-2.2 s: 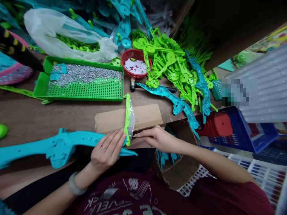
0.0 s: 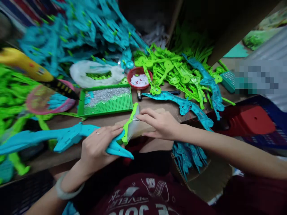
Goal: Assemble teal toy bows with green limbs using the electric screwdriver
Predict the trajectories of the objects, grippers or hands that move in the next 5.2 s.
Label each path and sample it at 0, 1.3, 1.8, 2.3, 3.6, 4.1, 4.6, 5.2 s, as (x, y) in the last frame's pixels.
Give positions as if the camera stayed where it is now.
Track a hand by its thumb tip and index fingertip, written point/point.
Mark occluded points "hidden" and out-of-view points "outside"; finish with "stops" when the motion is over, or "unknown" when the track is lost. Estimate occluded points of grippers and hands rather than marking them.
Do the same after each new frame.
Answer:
teal toy bow with green limbs: (70, 137) hidden hidden (123, 203) outside outside (108, 205) (101, 209)
small manual screwdriver: (138, 120) hidden hidden hidden (142, 207) (139, 195) (124, 180) (128, 175)
right hand: (142, 130)/(136, 116) outside (184, 172)/(178, 159) (161, 191)/(153, 171) outside/(145, 205) (151, 207)/(137, 196) (131, 188)/(124, 181) (137, 182)/(128, 174)

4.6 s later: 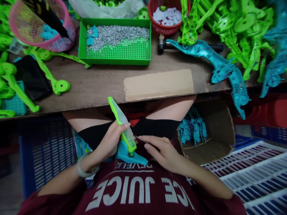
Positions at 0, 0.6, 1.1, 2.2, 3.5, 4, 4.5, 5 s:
teal toy bow with green limbs: (120, 152) (113, 153) (109, 153) (108, 150) (119, 152) (88, 149) (83, 142) (76, 144)
small manual screwdriver: (137, 137) (140, 134) (127, 148) (121, 142) (132, 143) (146, 130) (128, 151) hidden
left hand: (131, 123)/(129, 126) (115, 127)/(117, 130) (107, 132)/(108, 131) (107, 126)/(105, 127) (123, 122)/(121, 128) (113, 124)/(111, 129) (97, 132)/(91, 139) (94, 139)/(89, 147)
right hand: (145, 145)/(137, 138) (149, 142)/(140, 133) (138, 152)/(128, 146) (128, 150)/(121, 141) (140, 141)/(132, 142) (159, 136)/(148, 127) (139, 153)/(130, 147) (132, 155)/(128, 153)

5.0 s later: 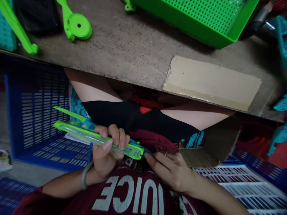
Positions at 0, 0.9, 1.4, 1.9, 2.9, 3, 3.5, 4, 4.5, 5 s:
teal toy bow with green limbs: (95, 133) (99, 130) (101, 131) (102, 130) (104, 128) (104, 128) (106, 131) (109, 131) stops
left hand: (122, 137)/(107, 138) (115, 139)/(109, 138) (119, 140)/(109, 137) (120, 140)/(111, 136) (123, 138)/(112, 135) (123, 138)/(112, 135) (123, 140)/(112, 137) (125, 138)/(115, 136) stops
right hand: (153, 162)/(146, 155) (149, 159)/(143, 156) (149, 153)/(146, 155) (149, 153)/(146, 154) (149, 152)/(145, 152) (149, 152)/(145, 152) (146, 158)/(145, 156) (149, 152)/(144, 151) (145, 150)/(143, 154) (146, 148)/(144, 151)

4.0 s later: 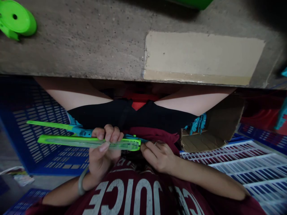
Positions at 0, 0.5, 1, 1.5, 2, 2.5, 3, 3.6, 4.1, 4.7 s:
small manual screwdriver: hidden hidden (139, 145) (146, 145) (145, 144) hidden hidden hidden hidden hidden
left hand: (109, 142)/(102, 140) (110, 143)/(101, 140) (110, 142)/(101, 139) (111, 143)/(103, 140) (110, 143)/(103, 140) (110, 145)/(103, 141) (111, 144)/(103, 141) (112, 144)/(103, 141) stops
right hand: (145, 149)/(141, 148) (141, 147)/(140, 151) (142, 145)/(140, 148) (150, 148)/(149, 150) (148, 146)/(146, 147) (145, 147)/(142, 147) (145, 146)/(143, 148) (147, 146)/(143, 145) stops

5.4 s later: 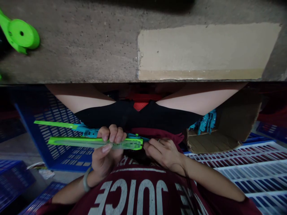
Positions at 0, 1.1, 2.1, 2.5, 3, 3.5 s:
teal toy bow with green limbs: (94, 136) (92, 136) (93, 134) (93, 132) (96, 140) (83, 148)
left hand: (111, 143)/(105, 141) (121, 148)/(119, 139) (125, 145)/(124, 134) (123, 145)/(124, 135) (124, 153)/(124, 145) (130, 154)/(126, 146)
right hand: (147, 148)/(145, 146) (148, 145)/(144, 144) (146, 143)/(144, 143) (148, 143)/(145, 143) (179, 133)/(178, 134) (144, 156)/(144, 137)

